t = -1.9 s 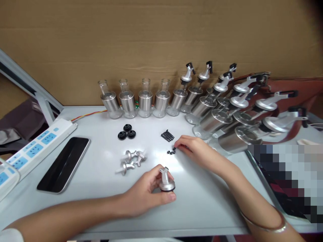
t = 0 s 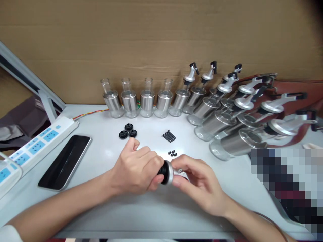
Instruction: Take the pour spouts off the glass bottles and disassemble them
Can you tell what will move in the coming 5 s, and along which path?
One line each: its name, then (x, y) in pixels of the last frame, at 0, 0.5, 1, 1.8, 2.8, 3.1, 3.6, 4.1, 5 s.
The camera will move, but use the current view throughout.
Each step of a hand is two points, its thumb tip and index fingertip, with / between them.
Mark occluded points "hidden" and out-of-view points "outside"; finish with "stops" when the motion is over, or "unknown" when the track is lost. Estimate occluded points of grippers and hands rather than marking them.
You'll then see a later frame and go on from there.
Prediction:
silver pour spout: (173, 174) (174, 183) (178, 171) (170, 155) (161, 159) (159, 161) (156, 165) (150, 163) (139, 170)
black rubber stopper: (164, 172) (166, 180) (170, 167) (121, 128) stops
left hand: (164, 175)/(159, 168) (171, 163)/(155, 191) (166, 160)/(165, 165) (116, 127)/(120, 130) (131, 135)/(134, 125) (123, 136)/(128, 120) (130, 139)/(136, 131) (134, 137)/(135, 126) (138, 183)/(146, 161)
right hand: (169, 175)/(171, 176) (184, 184)/(174, 188) (177, 172)/(176, 173) (175, 155)/(173, 157) (167, 160)/(162, 159) (166, 163)/(161, 162) (165, 165)/(162, 170) (162, 170)/(156, 171) (157, 185)/(143, 175)

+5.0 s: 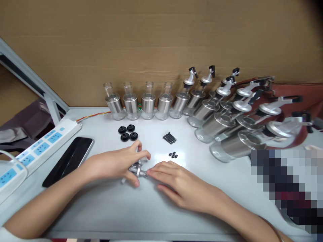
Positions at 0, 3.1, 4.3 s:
glass bottle with steel sleeve: (180, 103) (183, 117) (167, 213)
silver pour spout: (190, 79) (206, 82) (171, 185)
black spout lever: (194, 71) (212, 68) (172, 162)
left hand: (139, 184)/(147, 162) (188, 239)/(183, 206) outside/(180, 193)
right hand: (158, 186)/(144, 177) (202, 83)/(197, 83) (175, 206)/(162, 178)

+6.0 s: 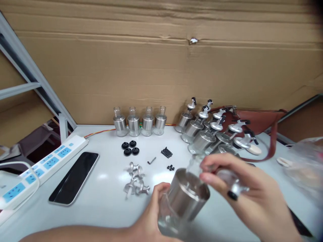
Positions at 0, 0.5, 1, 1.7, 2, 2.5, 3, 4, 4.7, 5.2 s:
glass bottle with steel sleeve: (186, 196) (175, 127) (172, 125) stops
silver pour spout: (232, 184) (183, 117) (179, 114) (162, 163) (159, 163) (167, 159) (179, 154) (176, 163) (169, 183) (164, 188)
black spout lever: (152, 161) (152, 161) (152, 161) (152, 161) (152, 160) (158, 152) (171, 149) stops
small black spout cap: (232, 196) hidden hidden hidden hidden (170, 168) hidden hidden (179, 188) hidden
left hand: outside/(173, 188) (184, 233)/(177, 203) (183, 233)/(178, 206) (184, 230)/(180, 210) (180, 232)/(181, 214) (178, 232)/(182, 217) (178, 232)/(182, 217) (178, 231)/(181, 217) (171, 196)/(170, 191) (167, 189)/(172, 200)
right hand: (199, 170)/(203, 172) (183, 116)/(180, 113) (178, 113)/(177, 110) (164, 157)/(158, 160) (163, 157)/(157, 162) (169, 154)/(163, 156) (183, 155)/(175, 154) (174, 160)/(165, 158) (160, 195)/(164, 184) (159, 185)/(159, 187)

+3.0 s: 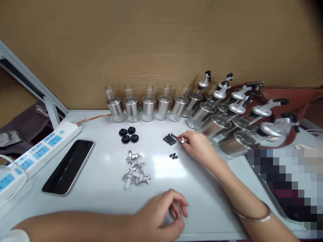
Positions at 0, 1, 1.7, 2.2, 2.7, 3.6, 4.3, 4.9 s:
silver pour spout: (183, 141) (179, 150) (172, 177) (167, 182) (169, 187) (165, 183) (167, 192) (164, 190)
left hand: (180, 226)/(185, 210) (181, 225)/(185, 210) (174, 193)/(172, 183) (170, 185)/(175, 193) (174, 189)/(175, 204) (161, 181)/(174, 203) (166, 181)/(172, 197) (160, 178)/(167, 194)
right hand: (188, 142)/(178, 141) (178, 148)/(167, 146) (162, 193)/(166, 177) (160, 180)/(160, 180) (166, 167)/(186, 176) (166, 165)/(179, 179) (165, 171)/(181, 184) (165, 172)/(175, 187)

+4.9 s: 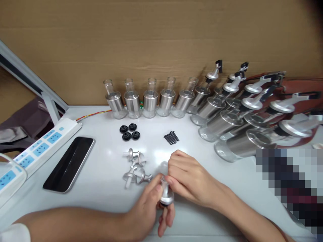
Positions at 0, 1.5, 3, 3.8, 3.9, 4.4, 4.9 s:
silver pour spout: (166, 192) (164, 189) (173, 193) (173, 199) stops
left hand: (162, 179)/(169, 195) (174, 194)/(167, 197) (169, 186)/(171, 190) (168, 181)/(175, 200) stops
right hand: (168, 174)/(178, 190) (169, 177)/(177, 190) (172, 172)/(190, 189) (185, 144)/(181, 146) (185, 146)/(181, 150) (186, 151)/(178, 153) (185, 153)/(174, 154)

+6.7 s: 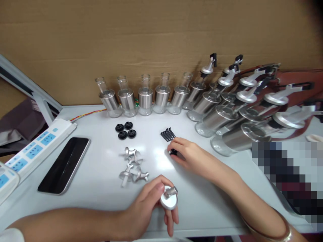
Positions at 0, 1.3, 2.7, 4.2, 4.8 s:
right hand: (173, 154)/(168, 155) (178, 155)/(169, 154) (177, 157)/(167, 156) (181, 156)/(171, 154) (180, 157)/(169, 153)

